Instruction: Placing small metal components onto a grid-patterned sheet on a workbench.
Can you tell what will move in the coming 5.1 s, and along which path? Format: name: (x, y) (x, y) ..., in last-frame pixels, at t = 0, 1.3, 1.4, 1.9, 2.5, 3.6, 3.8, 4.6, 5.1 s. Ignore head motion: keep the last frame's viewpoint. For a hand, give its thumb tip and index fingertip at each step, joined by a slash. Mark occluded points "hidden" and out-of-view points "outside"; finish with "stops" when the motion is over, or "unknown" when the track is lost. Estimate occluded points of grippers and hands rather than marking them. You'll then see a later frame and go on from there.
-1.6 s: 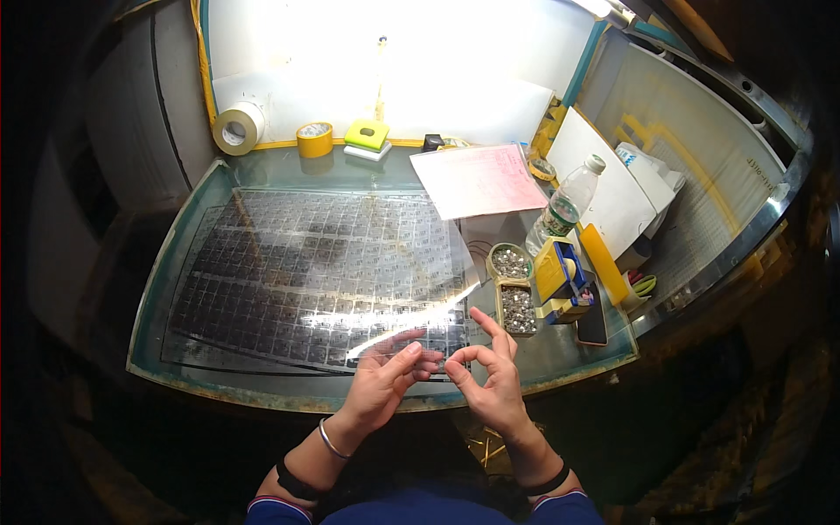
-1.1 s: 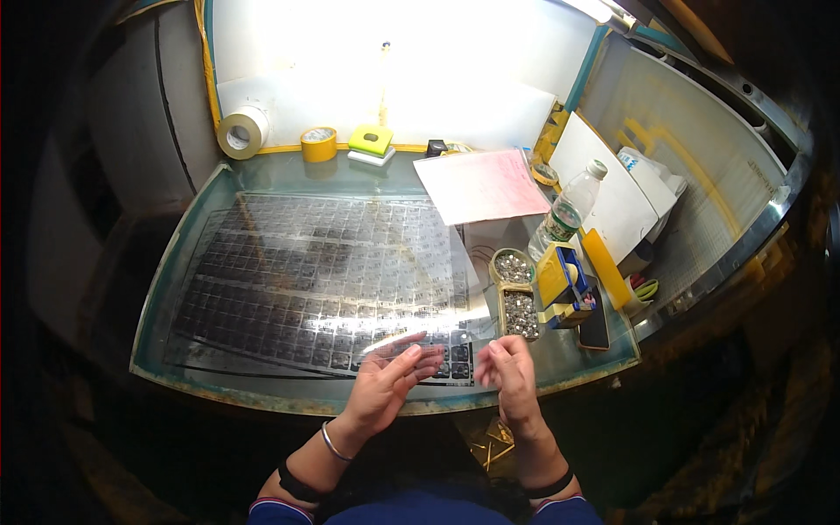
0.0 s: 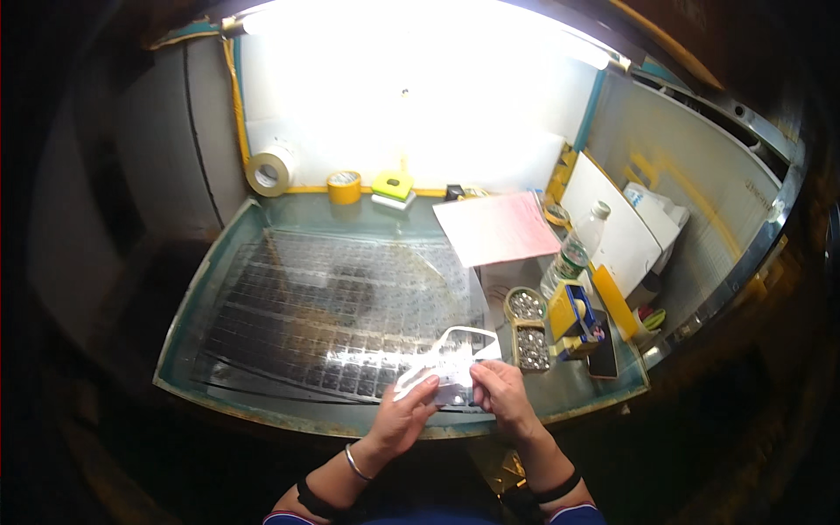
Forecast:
transparent grid-patterned sheet: (357, 312) (407, 260) (401, 282) (400, 289) (401, 298) stops
small metal pin: hidden hidden hidden hidden (530, 347) (459, 379) (461, 378) hidden hidden
left hand: (432, 381)/(438, 368) (300, 361)/(282, 329) (388, 405)/(397, 383) (432, 391)/(446, 385) (435, 398)/(445, 382) (436, 403)/(446, 379) (435, 402)/(445, 378) (423, 392)/(445, 384) (426, 390)/(438, 382)
right hand: (474, 367)/(469, 383) (506, 354)/(501, 341) (483, 358)/(479, 342) (518, 356)/(520, 350) (533, 352)/(536, 345) (467, 384)/(465, 375) (473, 386)/(466, 374) (478, 383)/(472, 376) (535, 358)/(537, 355)

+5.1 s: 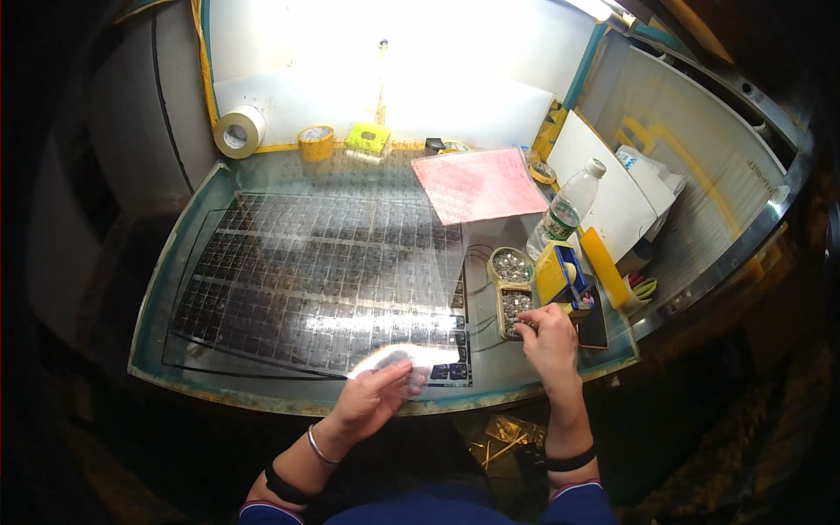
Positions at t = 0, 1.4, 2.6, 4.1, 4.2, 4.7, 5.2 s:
small metal pin: (516, 322) (435, 374) (424, 378) (429, 382) (429, 382) (452, 386) hidden
right hand: (521, 324)/(523, 321) (447, 372)/(447, 365) (447, 386)/(436, 381) (438, 389)/(436, 374) (438, 389)/(436, 375) (457, 392)/(460, 386) (524, 399)/(517, 391)

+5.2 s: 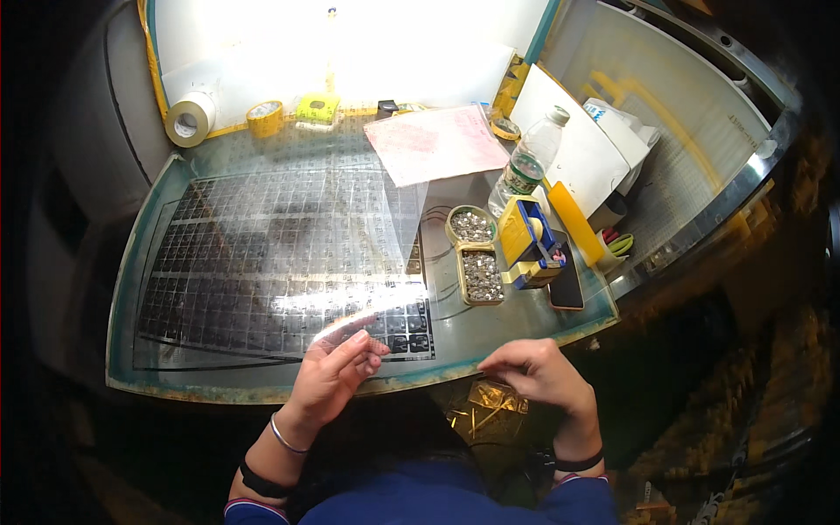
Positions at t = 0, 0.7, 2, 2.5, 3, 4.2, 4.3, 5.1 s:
small metal pin: hidden (478, 280) (450, 291) (385, 359) (383, 357) (388, 357) (387, 357) hidden
right hand: (495, 370)/(487, 362) (481, 282)/(483, 281) (454, 302)/(456, 293) (406, 364)/(394, 355) (401, 364)/(394, 355) (399, 364)/(395, 356) (399, 364)/(395, 354) (558, 251)/(563, 248)

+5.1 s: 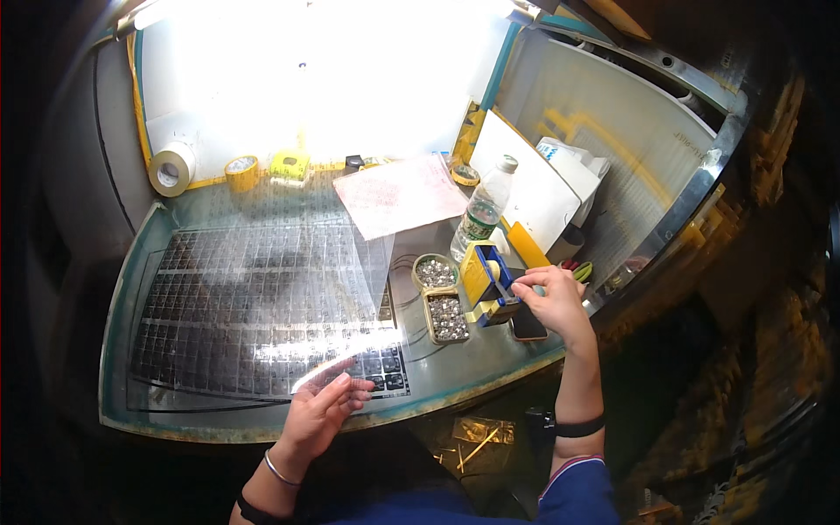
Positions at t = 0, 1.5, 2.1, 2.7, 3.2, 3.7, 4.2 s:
piece of clear tape: (508, 287) (394, 343) (391, 345) (389, 346) hidden hidden hidden
right hand: (516, 288)/(521, 285) (398, 345)/(401, 335) (395, 352)/(391, 347) (394, 350)/(392, 349) (389, 344)/(382, 353) (443, 309)/(431, 303) (509, 294)/(514, 296)

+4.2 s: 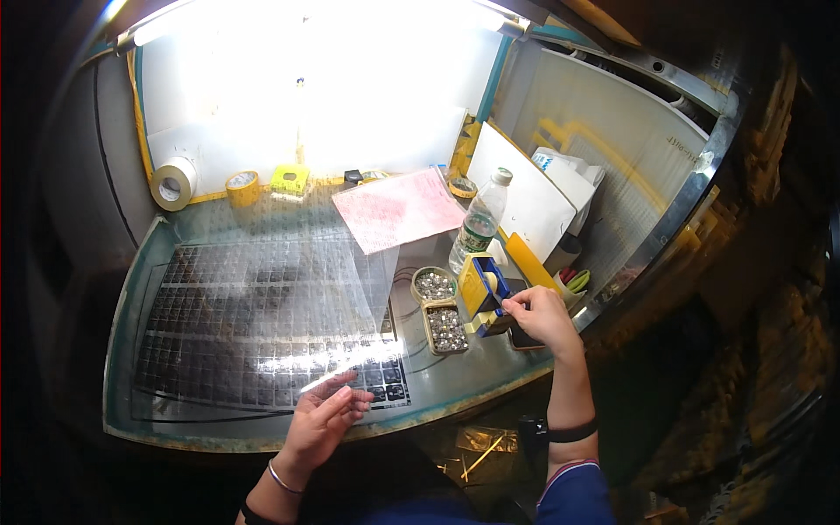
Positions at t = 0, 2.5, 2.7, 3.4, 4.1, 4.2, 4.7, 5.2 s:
transparent grid-patterned sheet: (304, 295) (299, 297) (301, 296) (298, 297) (249, 269) (236, 287) (249, 326) (227, 324)
left hand: (344, 390)/(354, 375) (347, 389)/(358, 371) (347, 390)/(358, 371) (346, 388)/(360, 372) (219, 364)/(238, 361) (174, 393)/(188, 390) (134, 456)/(124, 434) (131, 460)/(118, 435)
right hand: (506, 304)/(512, 306) (406, 383)/(397, 389) (370, 401)/(367, 413) (370, 395)/(364, 415) (382, 383)/(365, 374) (391, 374)/(376, 357) (386, 373)/(377, 357) (383, 375)/(366, 366)

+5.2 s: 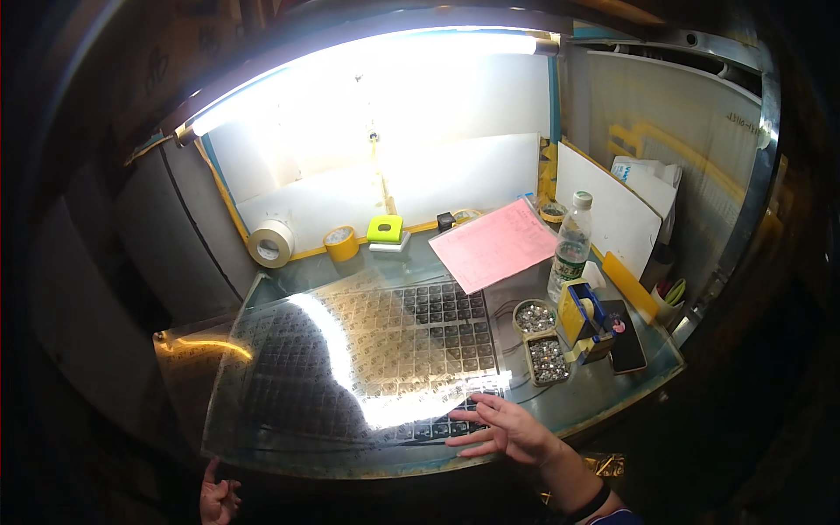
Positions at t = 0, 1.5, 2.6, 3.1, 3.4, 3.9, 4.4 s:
transparent grid-patterned sheet: (335, 367) (359, 364) (372, 364) stops
small metal pin: hidden hidden hidden (542, 356) (489, 410) (490, 424) (482, 426)
left hand: (224, 479)/(215, 458) (217, 409)/(210, 391) (448, 430)/(460, 414) (447, 426)/(462, 406) (445, 425)/(461, 404) (445, 424)/(465, 411) (444, 426)/(456, 403)
right hand: (483, 408)/(469, 399) (500, 409)/(496, 392) (543, 368)/(544, 362) (545, 364)/(545, 358) (498, 410)/(496, 404) (498, 424)/(493, 410) (495, 430)/(484, 419)

